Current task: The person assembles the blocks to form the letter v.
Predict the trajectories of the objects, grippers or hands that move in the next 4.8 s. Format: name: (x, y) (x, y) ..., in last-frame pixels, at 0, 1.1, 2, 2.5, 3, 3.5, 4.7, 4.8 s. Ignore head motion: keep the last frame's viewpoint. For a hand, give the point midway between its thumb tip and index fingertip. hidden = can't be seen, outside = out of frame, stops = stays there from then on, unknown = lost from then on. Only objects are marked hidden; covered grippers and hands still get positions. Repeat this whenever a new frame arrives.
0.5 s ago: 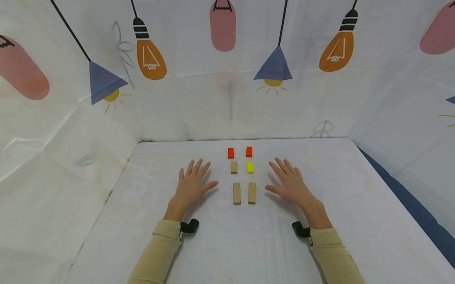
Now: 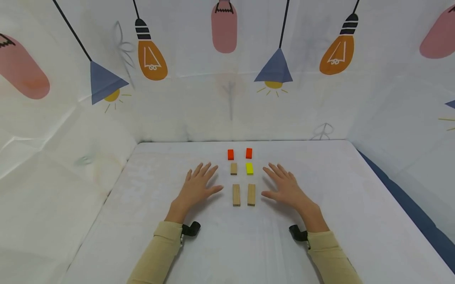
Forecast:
left hand: (220, 178) (234, 190) (237, 196) (238, 198) (239, 198) (240, 198) (238, 192) (238, 192)
right hand: (264, 182) (252, 195) (252, 199) stops

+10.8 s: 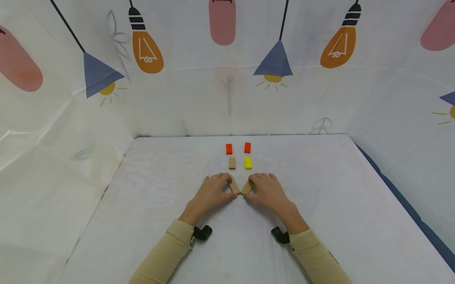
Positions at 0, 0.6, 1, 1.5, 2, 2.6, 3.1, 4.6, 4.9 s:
left hand: (234, 191) (234, 192) (234, 193) (234, 192) (233, 189) (232, 184) (230, 179) (233, 164) (233, 165)
right hand: (248, 192) (248, 191) (248, 190) (248, 191) (246, 189) (247, 191) (243, 190) (238, 201) (238, 202)

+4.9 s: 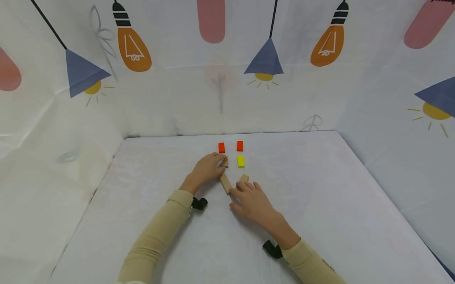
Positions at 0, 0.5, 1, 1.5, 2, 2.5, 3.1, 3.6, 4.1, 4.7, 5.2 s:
short wooden block: (225, 162) (226, 162) (226, 163) (224, 163) (222, 162) (219, 165) (219, 169) stops
left hand: (225, 164) (226, 164) (226, 164) (224, 166) (222, 165) (219, 168) (219, 171) stops

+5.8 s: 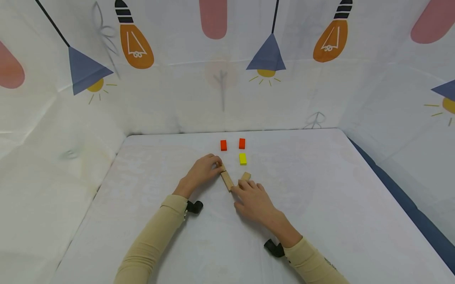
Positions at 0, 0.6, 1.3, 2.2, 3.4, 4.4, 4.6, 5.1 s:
left hand: (223, 169) (222, 170) (222, 170) (222, 170) (222, 158) (220, 151) (222, 149) (222, 147)

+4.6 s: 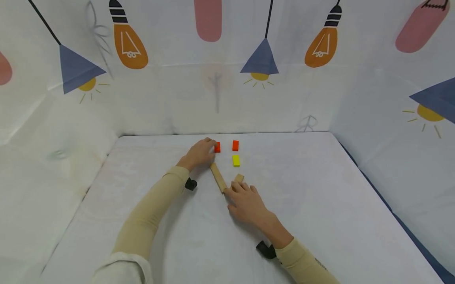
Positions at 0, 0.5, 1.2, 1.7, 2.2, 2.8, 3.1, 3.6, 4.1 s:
small red block: (218, 147) (217, 146) (217, 148) (216, 148) (214, 149) (212, 153) (211, 154) (211, 156) (210, 158)
left hand: (215, 151) (216, 149) (218, 150) (216, 150) (214, 151) (212, 155) (212, 156) (211, 159) (210, 160)

